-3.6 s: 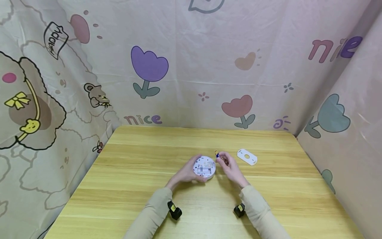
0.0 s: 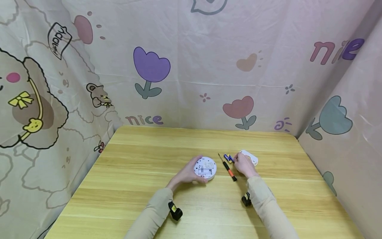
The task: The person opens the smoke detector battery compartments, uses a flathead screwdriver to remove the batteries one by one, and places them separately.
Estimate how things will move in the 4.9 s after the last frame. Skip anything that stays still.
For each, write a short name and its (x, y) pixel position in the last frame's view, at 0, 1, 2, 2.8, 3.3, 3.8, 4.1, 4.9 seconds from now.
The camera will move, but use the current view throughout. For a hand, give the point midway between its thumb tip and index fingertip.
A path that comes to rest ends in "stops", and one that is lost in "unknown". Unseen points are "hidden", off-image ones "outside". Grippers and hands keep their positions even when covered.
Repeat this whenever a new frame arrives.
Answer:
white oval mounting plate: (249, 157) (249, 157) (248, 158) (248, 158) (247, 157) (250, 156) (249, 152) (241, 149)
right hand: (232, 161) (249, 153) (249, 163) (249, 162) (249, 161) (250, 159) (251, 156) (245, 150)

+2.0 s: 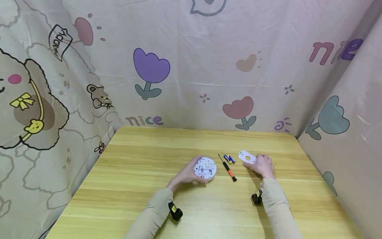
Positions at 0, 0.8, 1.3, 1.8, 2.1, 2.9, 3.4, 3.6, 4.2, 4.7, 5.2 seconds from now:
white oval mounting plate: (248, 158) (248, 158) (247, 157) (250, 156) (249, 153) (241, 150) (231, 152) (228, 154) (219, 160) (214, 163) (212, 165)
right hand: (249, 163) (249, 162) (249, 162) (250, 159) (251, 156) (245, 151) (236, 152) (232, 154) (222, 158) (217, 161) (214, 163)

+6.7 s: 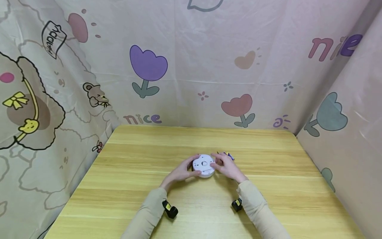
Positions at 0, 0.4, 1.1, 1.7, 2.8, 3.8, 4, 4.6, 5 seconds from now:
left hand: (197, 165) (197, 166) (199, 168) (199, 168) (197, 166) (197, 166) (196, 166) (193, 162) (190, 161)

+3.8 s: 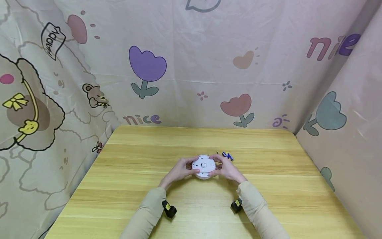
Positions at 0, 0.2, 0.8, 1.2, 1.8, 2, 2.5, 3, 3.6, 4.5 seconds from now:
left hand: (196, 166) (196, 166) (193, 162) (189, 161) (190, 163) (191, 162) (191, 161) (193, 162) (190, 166) (191, 171)

